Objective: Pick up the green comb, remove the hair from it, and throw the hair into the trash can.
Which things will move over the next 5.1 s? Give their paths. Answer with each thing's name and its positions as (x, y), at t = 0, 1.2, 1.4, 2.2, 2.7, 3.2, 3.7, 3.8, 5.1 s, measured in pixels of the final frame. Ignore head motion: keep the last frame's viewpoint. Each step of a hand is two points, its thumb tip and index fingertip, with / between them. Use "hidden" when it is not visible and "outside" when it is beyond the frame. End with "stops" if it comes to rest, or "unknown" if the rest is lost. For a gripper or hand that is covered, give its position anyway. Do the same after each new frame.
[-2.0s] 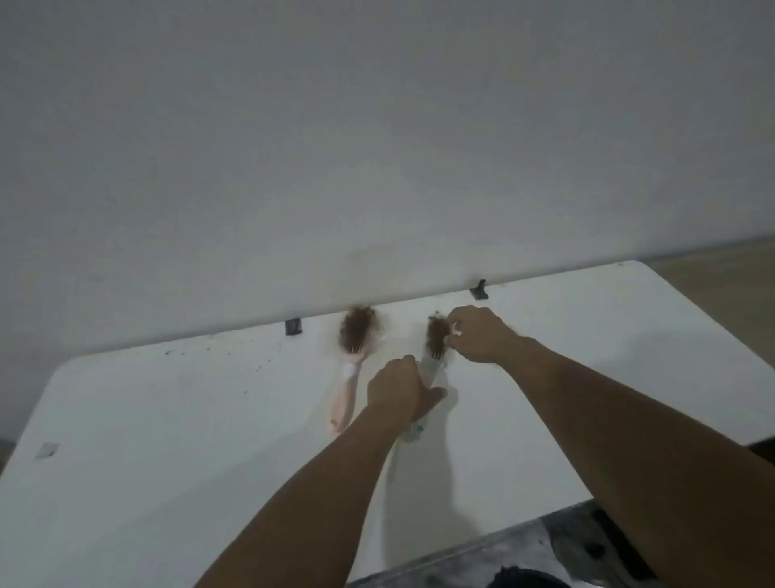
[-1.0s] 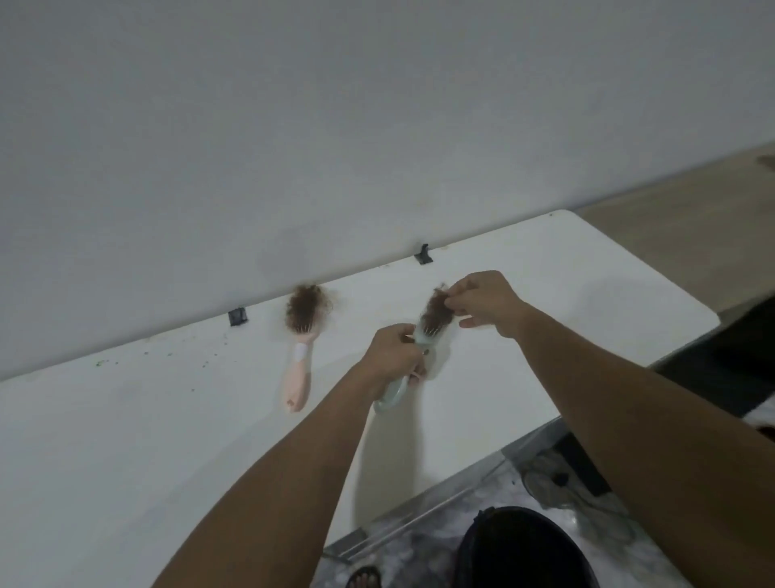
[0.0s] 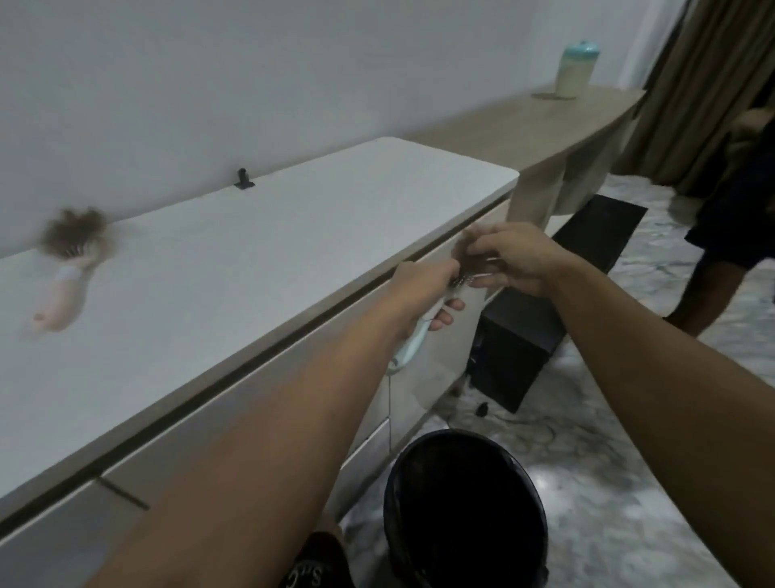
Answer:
pale green comb: (436, 306) (439, 543) (448, 551) (438, 537) (433, 535) (428, 535) (427, 530) stops
clump of brown hair: (470, 252) (467, 491) (477, 499) (465, 502) (466, 504) (467, 505) (466, 506) (469, 506) (481, 495)
left hand: (456, 270)/(462, 288) (458, 505)/(456, 522) (464, 515)/(463, 530) (458, 507)/(448, 538) (451, 514)/(443, 542) (456, 515)/(440, 530) (455, 517)/(445, 520) (452, 519)/(443, 521) (481, 526)/(439, 531)
right hand: (469, 253)/(457, 242) (477, 504)/(478, 473) (480, 513)/(477, 480) (475, 491)/(465, 474) (480, 486)/(479, 490) (481, 486)/(474, 483) (462, 508)/(457, 490) (471, 496)/(468, 496) (484, 485)/(488, 481)

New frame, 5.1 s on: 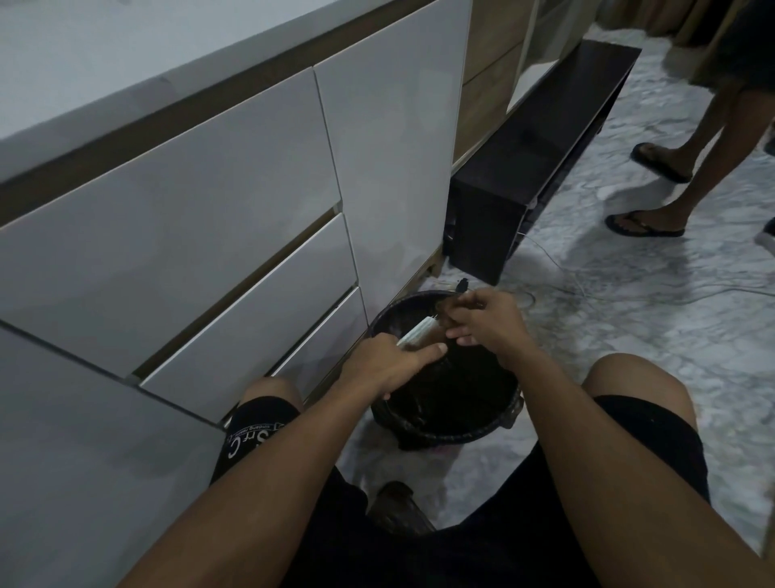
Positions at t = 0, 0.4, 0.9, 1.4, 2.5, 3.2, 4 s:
left hand: (446, 344)/(406, 363) (426, 336)/(401, 366) (415, 332)/(401, 338) (418, 329)/(406, 343) (412, 327)/(403, 341) (401, 319)/(397, 339) (397, 338)/(405, 348)
right hand: (451, 311)/(453, 306) (472, 310)/(471, 299) (429, 317)/(450, 320) (462, 318)/(456, 307) (453, 318)/(456, 298) (441, 327)/(444, 321) (444, 314)/(438, 311)

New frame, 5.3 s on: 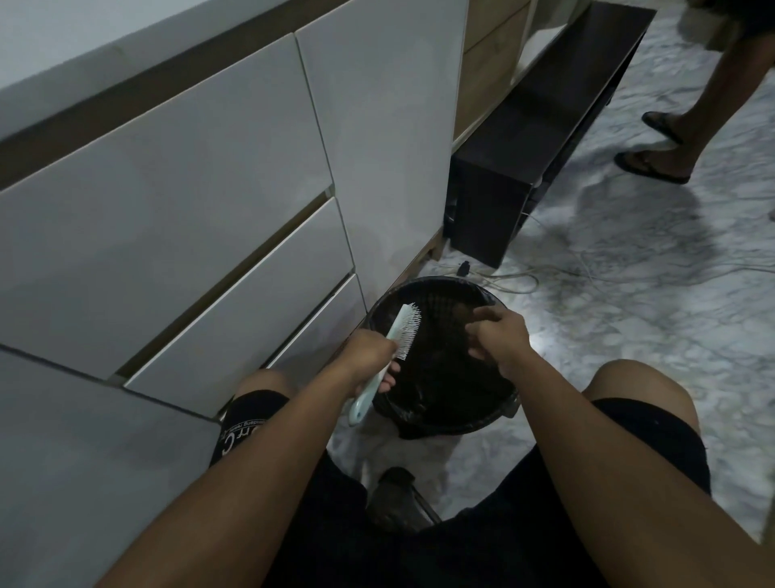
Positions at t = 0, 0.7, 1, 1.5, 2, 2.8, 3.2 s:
pale green comb: (386, 361) (406, 352) (415, 347) (415, 346) (410, 351) (407, 346) (400, 337)
left hand: (394, 345)/(395, 352) (411, 339)/(416, 345) (423, 347)/(432, 342) (425, 344)/(429, 334) (416, 345)/(421, 348) (408, 336)/(422, 341) (416, 330)/(420, 337)
right hand: (468, 328)/(471, 314) (451, 301)/(463, 298) (426, 314)/(446, 293) (430, 317)/(446, 313) (451, 304)/(453, 300) (441, 305)/(441, 302) (464, 290)/(461, 292)

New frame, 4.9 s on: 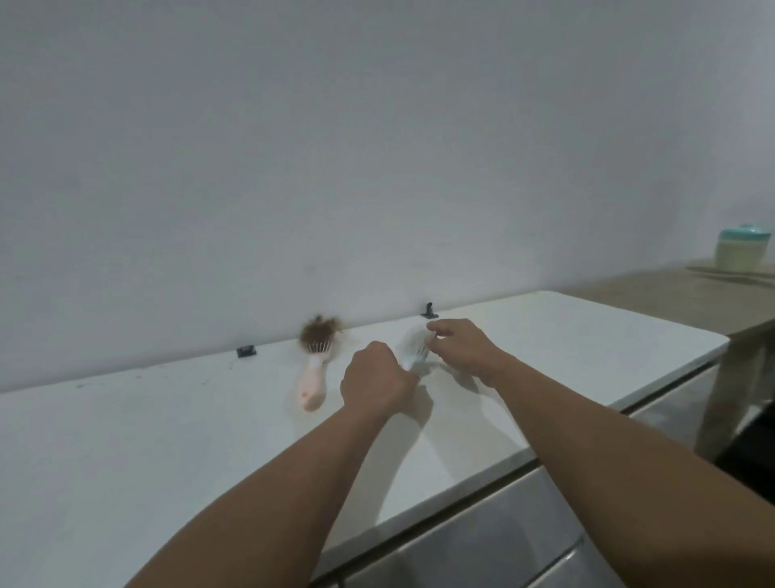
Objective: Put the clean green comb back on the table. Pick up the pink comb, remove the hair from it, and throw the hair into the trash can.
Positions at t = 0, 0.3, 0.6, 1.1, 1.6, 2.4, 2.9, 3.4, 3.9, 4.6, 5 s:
pink comb: (316, 367) (316, 367) (316, 367) (318, 359) (332, 353) (551, 405) (672, 574) outside outside outside outside
clump of brown hair: (320, 332) (320, 332) (320, 332) (324, 332) (344, 311) (566, 324) (688, 482) outside outside outside outside
left hand: (415, 370)/(393, 366) (397, 363)/(382, 363) (371, 336)/(363, 337) (319, 359)/(307, 361) (339, 365)/(339, 367) (602, 408)/(574, 383) (729, 524)/(722, 554) outside outside outside outside
right hand: (431, 341)/(427, 342) (413, 336)/(409, 329) (403, 331)/(399, 341) (366, 341)/(363, 334) (372, 301)/(376, 296) (605, 346)/(597, 317) (757, 532)/(738, 482) outside outside outside outside

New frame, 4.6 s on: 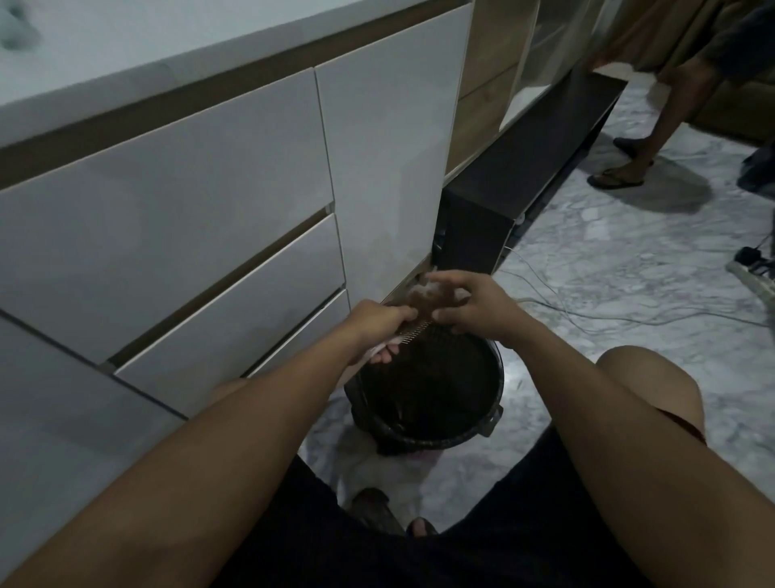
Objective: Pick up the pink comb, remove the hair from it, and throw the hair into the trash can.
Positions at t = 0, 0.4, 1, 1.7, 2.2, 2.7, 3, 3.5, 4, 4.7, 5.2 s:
pink comb: (384, 346) (381, 349) (371, 350) (375, 352) (378, 357) (368, 349) (384, 343) (387, 341) (387, 345) (389, 338) (386, 338)
clump of brown hair: (426, 303) (433, 308) (431, 304) (435, 298) (436, 303) (459, 291) (416, 306) (422, 302) (425, 304) (434, 299) (419, 303)
left hand: (415, 312)/(403, 336) (406, 324)/(393, 346) (395, 320)/(382, 348) (394, 328)/(390, 347) (400, 336)/(394, 353) (384, 325)/(384, 339) (393, 320)/(404, 333) (393, 315)/(404, 330) (400, 317)/(404, 336) (409, 319)/(402, 331) (400, 307)/(407, 329)
right hand: (434, 315)/(425, 283) (458, 301)/(445, 289) (468, 294)/(455, 287) (458, 294)/(450, 285) (451, 290)/(440, 290) (469, 294)/(455, 287) (410, 328)/(410, 296) (431, 303)/(430, 289) (442, 297)/(435, 287) (464, 294)/(451, 284) (404, 327)/(402, 296)

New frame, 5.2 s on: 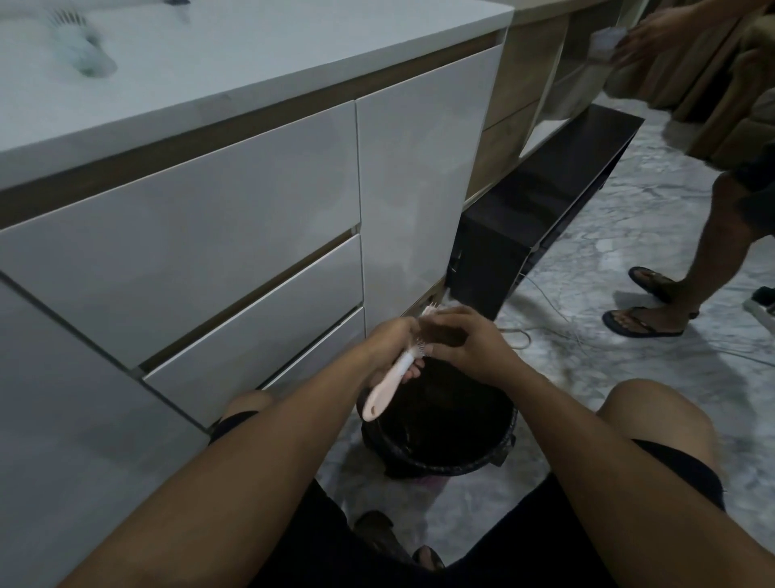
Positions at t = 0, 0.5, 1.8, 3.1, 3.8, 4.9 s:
pink comb: (406, 360) (401, 366) (388, 360) (408, 366) (402, 372) (404, 326)
clump of brown hair: (441, 327) (449, 323) (430, 364) hidden hidden hidden
left hand: (421, 329)/(427, 352) (411, 342)/(419, 361) (394, 335)/(399, 349) (408, 366)/(413, 369) (399, 369)/(409, 373) (409, 342)/(408, 342)
right hand: (425, 350)/(424, 319) (443, 338)/(442, 316) (448, 372)/(433, 357) (432, 342)/(427, 339) (456, 336)/(440, 325) (452, 294)/(451, 285)

